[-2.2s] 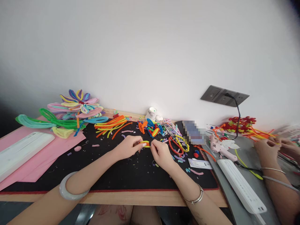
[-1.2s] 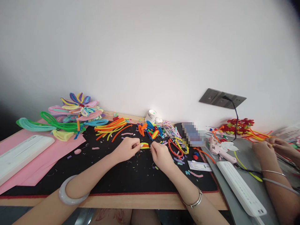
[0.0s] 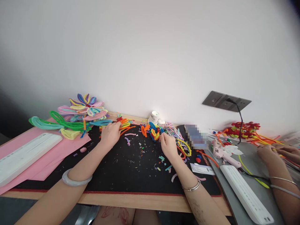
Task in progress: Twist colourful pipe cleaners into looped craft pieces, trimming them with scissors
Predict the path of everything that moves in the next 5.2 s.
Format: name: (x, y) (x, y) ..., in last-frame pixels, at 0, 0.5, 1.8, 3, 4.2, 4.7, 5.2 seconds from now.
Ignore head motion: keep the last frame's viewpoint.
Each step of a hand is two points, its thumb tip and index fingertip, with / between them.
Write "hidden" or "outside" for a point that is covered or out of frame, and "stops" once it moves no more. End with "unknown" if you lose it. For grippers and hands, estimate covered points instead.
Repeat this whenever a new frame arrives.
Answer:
left hand: (119, 130)/(121, 127) (121, 127)/(121, 128) (119, 125)/(122, 121) (119, 121)/(121, 119) (119, 123)/(121, 119) (117, 120)/(119, 114) (119, 121)/(120, 123)

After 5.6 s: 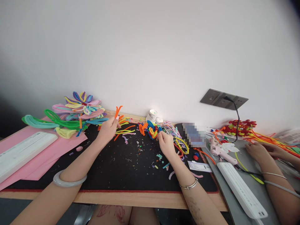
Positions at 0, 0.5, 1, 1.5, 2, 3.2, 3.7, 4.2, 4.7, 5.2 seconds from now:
pair of orange pipe cleaners: (116, 116) (136, 145) (134, 152) (134, 151) (134, 150) (144, 139) (144, 139) (144, 138) (145, 138) (145, 141)
left hand: (118, 118)/(119, 127) (143, 142)/(137, 151) (144, 145)/(140, 153) (144, 144)/(139, 152) (145, 144)/(138, 151) (142, 139)/(142, 143) (142, 140)/(137, 146) (141, 137)/(135, 145) (141, 140)/(139, 146) (141, 144)/(137, 150)
right hand: (160, 133)/(159, 141) (150, 138)/(150, 138) (147, 140)/(148, 144) (152, 138)/(152, 144) (151, 136)/(153, 143) (150, 140)/(151, 147) (151, 138)/(151, 143) (152, 137)/(153, 143) (149, 139)/(150, 144) (153, 136)/(154, 138)

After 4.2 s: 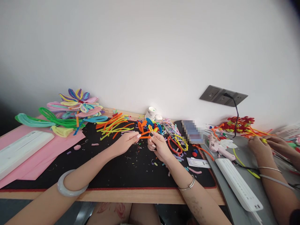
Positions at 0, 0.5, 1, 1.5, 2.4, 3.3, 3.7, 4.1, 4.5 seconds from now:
pair of orange pipe cleaners: (143, 136) (144, 136) (144, 139) (145, 137) (140, 146) (140, 130) (141, 138) stops
left hand: (140, 135)/(134, 143) (141, 138)/(139, 144) (140, 142)/(136, 148) (139, 139)/(135, 146) (145, 145)/(141, 152) (138, 132)/(138, 128) (140, 135)/(140, 139) (142, 138)/(142, 140) (144, 140)/(138, 148)
right hand: (151, 134)/(152, 141) (148, 136)/(149, 141) (152, 134)/(153, 135) (157, 131)/(159, 133) (145, 139)/(145, 141) (156, 131)/(157, 132) (145, 140)/(144, 140) (150, 134)/(147, 136) (148, 136)/(147, 138)

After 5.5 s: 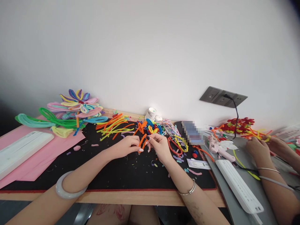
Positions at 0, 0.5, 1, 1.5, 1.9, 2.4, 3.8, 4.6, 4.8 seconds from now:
pair of orange pipe cleaners: (142, 142) (142, 148) (142, 147) (141, 150) (140, 154) (143, 141) (133, 134) (131, 134) (133, 132)
left hand: (144, 150)/(139, 154) (144, 155)/(139, 161) (144, 153)/(140, 159) (143, 160)/(138, 165) (142, 163)/(136, 169) (143, 147)/(137, 147) (134, 129)/(135, 133) (130, 126)/(132, 127) (128, 124)/(130, 123)
right hand: (148, 137)/(147, 141) (145, 141)/(145, 143) (146, 139)/(149, 144) (143, 143)/(146, 147) (143, 145)/(143, 147) (151, 134)/(153, 138) (145, 140)/(140, 146) (144, 147)/(141, 148) (149, 141)/(146, 141)

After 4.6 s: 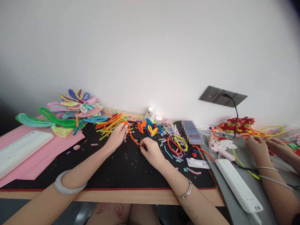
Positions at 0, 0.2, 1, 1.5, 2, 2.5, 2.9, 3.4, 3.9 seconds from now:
pair of orange pipe cleaners: (131, 134) (132, 131) (134, 126) (136, 124) (139, 132) (139, 133) (139, 133) (140, 135) (144, 140)
left hand: (129, 125)/(132, 126) (127, 124)/(129, 122) (125, 124)/(122, 123) (127, 125)/(124, 124) (135, 132)/(134, 131) (136, 135)/(140, 128) (135, 133)/(140, 131) (138, 137)/(143, 135) (141, 142)/(143, 145)
right hand: (144, 146)/(140, 147) (148, 141)/(145, 141) (153, 137)/(151, 136) (152, 137)/(150, 132) (148, 139)/(144, 137) (148, 139)/(144, 138) (147, 140)/(144, 136) (147, 140)/(144, 138) (150, 135)/(151, 137)

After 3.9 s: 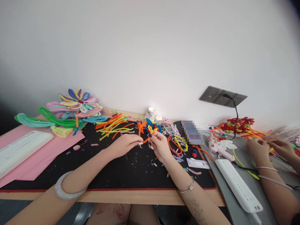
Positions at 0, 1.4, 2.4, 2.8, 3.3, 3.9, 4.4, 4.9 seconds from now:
left hand: (141, 142)/(143, 145) (142, 144)/(142, 146) (142, 144)/(146, 136) (140, 142)/(146, 140) (142, 139)/(137, 144) (142, 140)/(138, 143) (141, 138)/(139, 143) (141, 139)/(137, 146)

